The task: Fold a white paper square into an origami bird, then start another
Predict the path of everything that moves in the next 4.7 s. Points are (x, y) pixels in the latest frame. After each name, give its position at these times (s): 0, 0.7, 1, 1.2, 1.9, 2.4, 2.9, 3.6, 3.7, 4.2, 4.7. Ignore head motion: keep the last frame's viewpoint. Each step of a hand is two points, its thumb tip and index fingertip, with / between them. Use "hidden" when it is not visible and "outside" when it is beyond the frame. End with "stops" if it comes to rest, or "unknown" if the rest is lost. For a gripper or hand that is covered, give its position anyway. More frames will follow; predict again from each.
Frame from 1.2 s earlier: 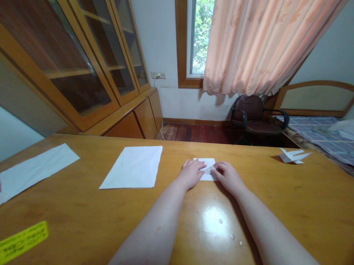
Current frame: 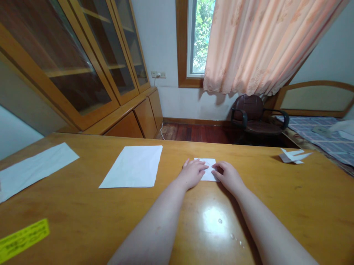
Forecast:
left hand: (203, 171)/(209, 167) (202, 172)/(211, 168) (205, 175)/(211, 172) (205, 177)/(215, 173) (207, 176)/(212, 170) (205, 175)/(208, 165) (203, 169)/(200, 153) (205, 161)/(208, 162) (207, 165)/(208, 163) (208, 174)/(200, 151) (204, 170)/(202, 149)
right hand: (213, 171)/(212, 168) (216, 169)/(212, 168) (215, 169)/(211, 167) (212, 171)/(208, 165) (209, 176)/(208, 162) (207, 183)/(208, 162) (207, 183)/(208, 163) (211, 171)/(207, 167) (213, 168)/(207, 167) (215, 166)/(211, 170) (213, 168)/(210, 167)

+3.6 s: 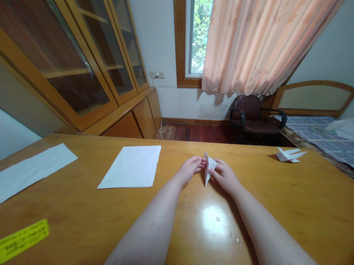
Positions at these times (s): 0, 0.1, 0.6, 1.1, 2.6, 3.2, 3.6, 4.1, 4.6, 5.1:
left hand: (203, 161)/(206, 162) (205, 164)/(206, 163) (206, 173)/(198, 151) (202, 169)/(200, 149) (200, 171)/(200, 154) (196, 164)/(203, 160) (197, 169)/(207, 165) (200, 165)/(203, 161) stops
right hand: (209, 170)/(205, 166) (211, 167)/(205, 166) (212, 165)/(209, 169) (211, 167)/(208, 166) (210, 171)/(215, 156) (209, 172)/(205, 166) stops

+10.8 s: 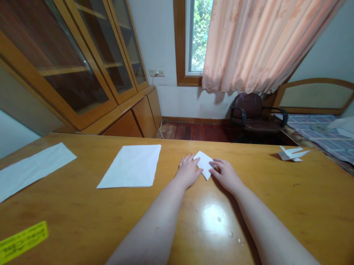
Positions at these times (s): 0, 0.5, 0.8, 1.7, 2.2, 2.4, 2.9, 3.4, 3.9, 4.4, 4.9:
left hand: (202, 170)/(200, 158) (202, 170)/(200, 158) (202, 170)/(200, 158) (206, 175)/(200, 159) (206, 175)/(200, 158) (203, 172)/(201, 158) (199, 168)/(202, 161) (205, 168)/(205, 162) (201, 168)/(206, 165) (201, 168)/(206, 164) (201, 168)/(202, 162)
right hand: (211, 169)/(210, 163) (211, 169)/(210, 163) (211, 170)/(210, 163) (207, 179)/(207, 164) (209, 171)/(211, 160) (213, 167)/(211, 161) (215, 168)/(210, 165) (210, 169)/(208, 170) (210, 170)/(206, 170) (212, 170)/(209, 166) (209, 172)/(204, 164)

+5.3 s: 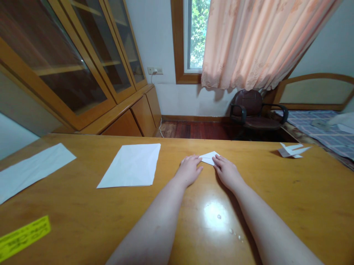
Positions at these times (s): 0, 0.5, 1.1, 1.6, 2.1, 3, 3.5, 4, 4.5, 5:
left hand: (203, 168)/(203, 159) (204, 171)/(204, 158) (204, 170)/(201, 156) (204, 170)/(196, 155) (205, 171)/(202, 157) unknown
right hand: (214, 165)/(212, 158) (207, 171)/(206, 159) stops

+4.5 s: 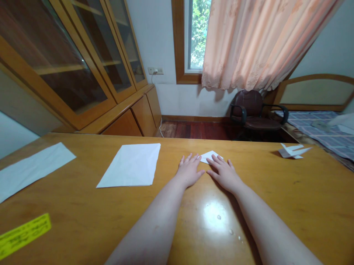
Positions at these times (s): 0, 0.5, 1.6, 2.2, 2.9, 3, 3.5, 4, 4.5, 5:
folded white origami paper: (210, 158) (210, 158) hidden (210, 158) (210, 159) (211, 159) (209, 162) (205, 170) (206, 173) (206, 178)

